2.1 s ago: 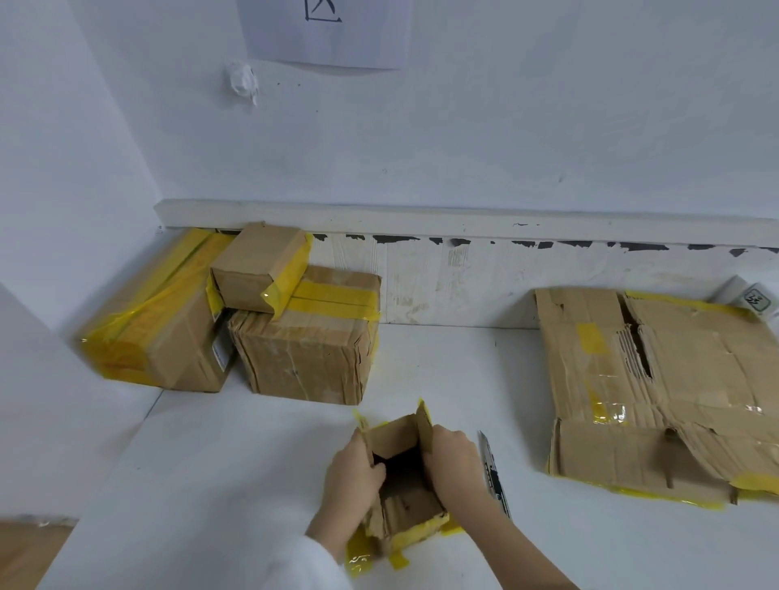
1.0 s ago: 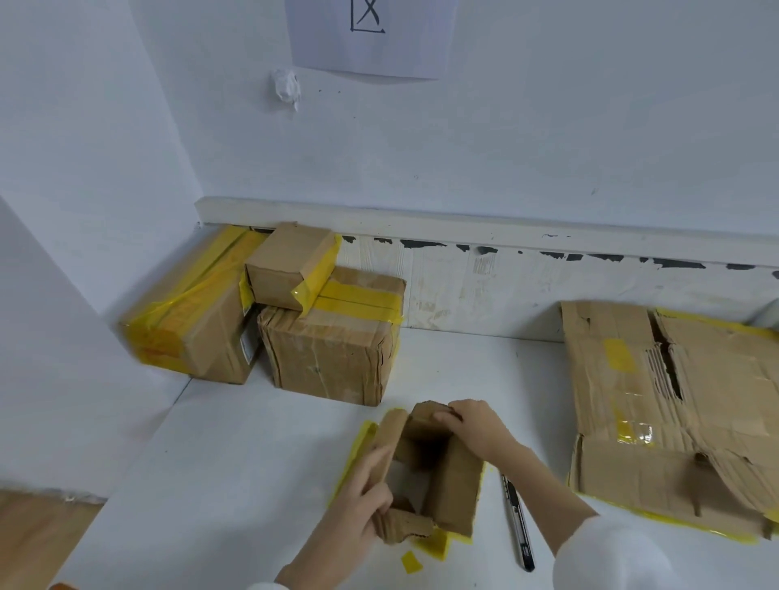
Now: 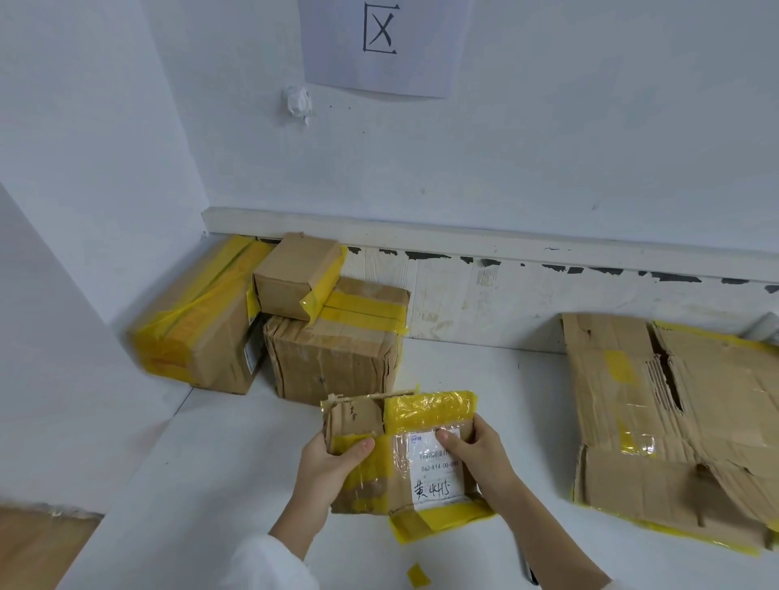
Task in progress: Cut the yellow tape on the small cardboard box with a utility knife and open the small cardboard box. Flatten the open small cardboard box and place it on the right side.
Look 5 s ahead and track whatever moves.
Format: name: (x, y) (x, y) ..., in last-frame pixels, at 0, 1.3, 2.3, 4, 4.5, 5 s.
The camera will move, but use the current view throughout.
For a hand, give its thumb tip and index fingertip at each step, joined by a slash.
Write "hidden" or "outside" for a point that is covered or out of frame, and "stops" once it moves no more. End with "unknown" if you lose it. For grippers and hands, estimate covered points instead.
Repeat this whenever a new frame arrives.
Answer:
small worn cardboard box with handwritten label: (403, 462) (417, 397) (600, 391) (669, 345) stops
small oblong cardboard box with yellow tape: (299, 277) (299, 277) (299, 277) (299, 277) (303, 276) (331, 250)
left hand: (371, 439)/(359, 422) (386, 391)/(395, 402) (546, 360)/(533, 315) unknown
right hand: (435, 436)/(443, 429) (427, 422)/(440, 428) (626, 390)/(663, 359) (636, 282)/(644, 255) (325, 268)/(343, 272) (336, 257)/(343, 254)

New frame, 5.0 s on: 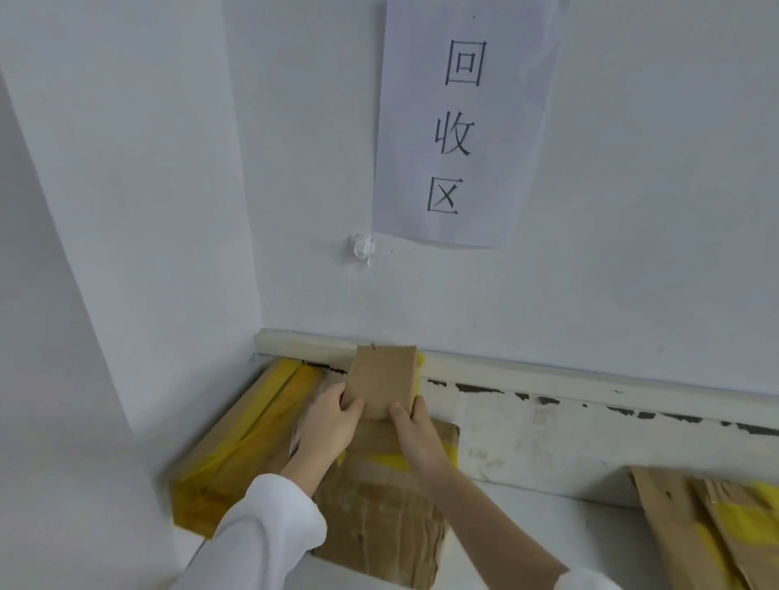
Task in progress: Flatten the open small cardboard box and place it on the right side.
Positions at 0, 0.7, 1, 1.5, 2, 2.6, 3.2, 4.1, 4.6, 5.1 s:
small oblong cardboard box with yellow tape: (382, 384) outside outside outside outside outside outside outside outside outside
left hand: (362, 391)/(359, 383) outside outside outside outside outside outside outside outside outside
right hand: (392, 398)/(397, 392) outside outside outside outside outside outside outside outside outside

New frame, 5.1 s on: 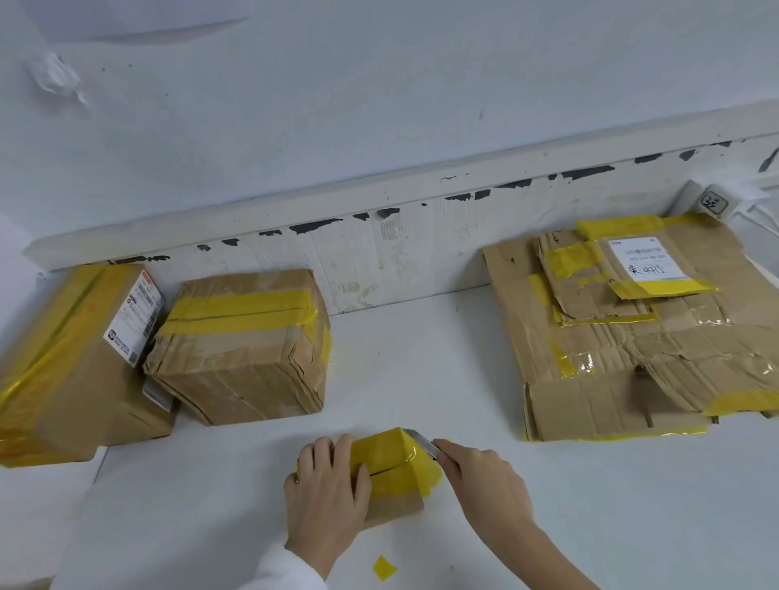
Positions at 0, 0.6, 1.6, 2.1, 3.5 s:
small oblong cardboard box with yellow tape: (369, 478) (367, 479) (352, 491) (366, 471) (365, 471)
black and silver utility knife: (448, 462) (447, 492) (451, 518) (456, 483) (460, 524)
left hand: (359, 470)/(345, 459) (361, 485)/(345, 460) (349, 461)/(362, 402) (349, 466)/(355, 434) (362, 446)/(355, 417)
right hand: (436, 439)/(429, 442) (441, 481)/(432, 462) (461, 499)/(438, 488) (453, 463)/(440, 473) (451, 520)/(441, 493)

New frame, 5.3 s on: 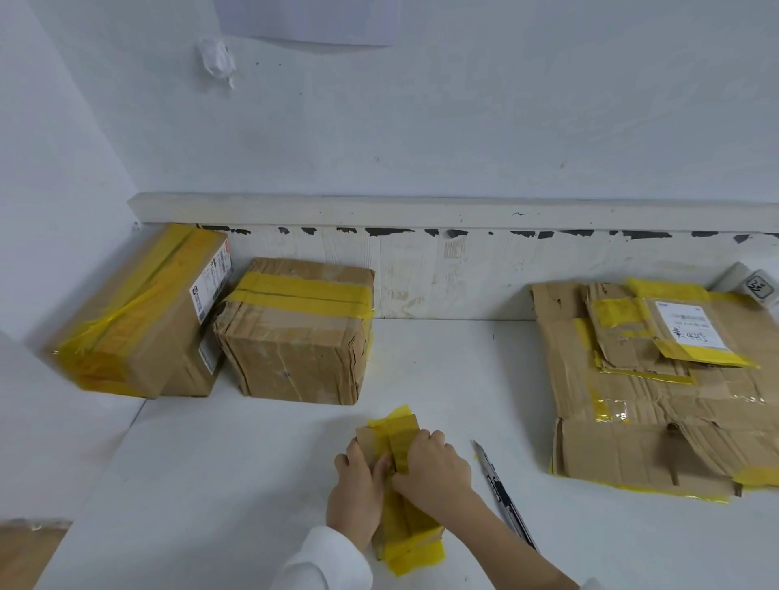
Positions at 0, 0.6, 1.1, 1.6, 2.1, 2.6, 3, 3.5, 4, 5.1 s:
small oblong cardboard box with yellow tape: (400, 491) (396, 486) (411, 482) (412, 481) (397, 485) (390, 469) (389, 448) (383, 469) (393, 477) (403, 482)
black and silver utility knife: (503, 496) (503, 496) (503, 496) (503, 496) (503, 496) (503, 496) (503, 496) (503, 496) (503, 496) (496, 454)
left hand: (380, 447)/(362, 437) (380, 444)/(366, 436) (388, 447)/(349, 415) (390, 456)/(375, 422) (343, 476)/(339, 442) (357, 468)/(373, 453) (347, 475)/(348, 442) (325, 530)/(351, 472) (374, 497)/(344, 453) (383, 450)/(374, 412)
right hand: (392, 463)/(415, 439) (414, 451)/(422, 402) (434, 454)/(437, 448) (437, 447)/(444, 446) (432, 452)/(439, 409) (413, 455)/(424, 461) (427, 465)/(394, 442) (404, 450)/(389, 440) (403, 520)/(416, 451) (491, 457)/(494, 456)

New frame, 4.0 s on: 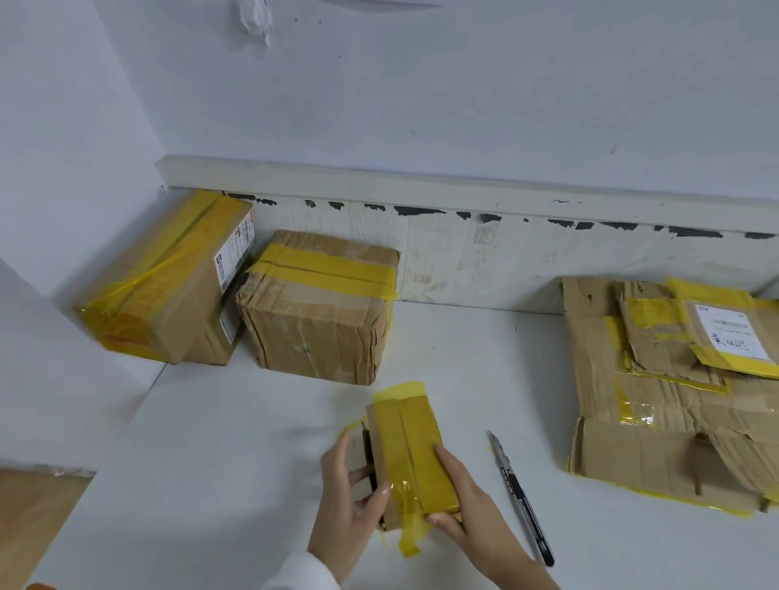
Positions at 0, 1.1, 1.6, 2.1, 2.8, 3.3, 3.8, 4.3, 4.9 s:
small oblong cardboard box with yellow tape: (409, 462) (417, 467) (406, 469) (408, 468) (430, 473) (417, 479) (413, 479) (410, 482) (428, 488)
black and silver utility knife: (520, 498) (517, 449) (419, 425) (412, 438) (477, 521) (551, 497) (499, 459) (508, 502) (541, 502)
left hand: (388, 480)/(361, 434) (399, 434)/(392, 395) (398, 427)/(383, 409) (397, 429)/(382, 409) (406, 431)/(435, 398) (404, 445)/(380, 444) (396, 446)/(385, 434) (394, 443)/(380, 435) (416, 453)/(449, 436)
right hand: (417, 506)/(433, 438) (509, 450)/(511, 450) (439, 442)/(406, 390) (446, 454)/(414, 417) (540, 583)/(511, 464) (537, 500)/(532, 460) (492, 451)/(474, 435) (505, 501)/(489, 466) (539, 509)/(525, 472)

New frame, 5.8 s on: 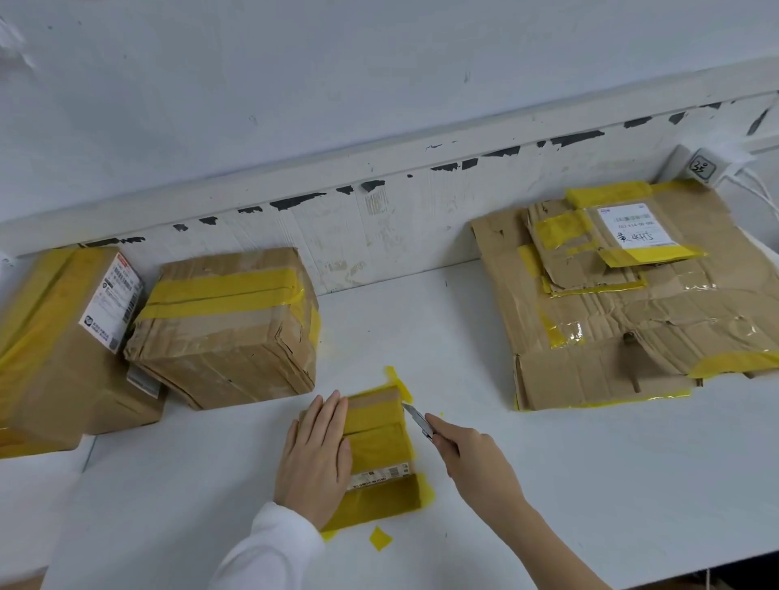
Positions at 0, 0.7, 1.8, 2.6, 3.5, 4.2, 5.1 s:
small oblong cardboard box with yellow tape: (364, 455) (364, 455) (357, 456) (343, 465) (367, 461) (367, 470) (311, 444)
black and silver utility knife: (433, 434) (470, 471) (411, 484) stops
left hand: (344, 434)/(343, 406) (345, 428)/(340, 390) (351, 428)/(324, 423) (299, 452)/(279, 415) (364, 503)/(345, 468) (361, 539)/(324, 529) (239, 471)/(210, 488)
right hand: (436, 428)/(419, 414) (476, 471)/(461, 439) (345, 464)/(372, 399) (354, 446)/(354, 392) (368, 432)/(369, 372) (367, 375)/(391, 396) (356, 395)/(356, 394)

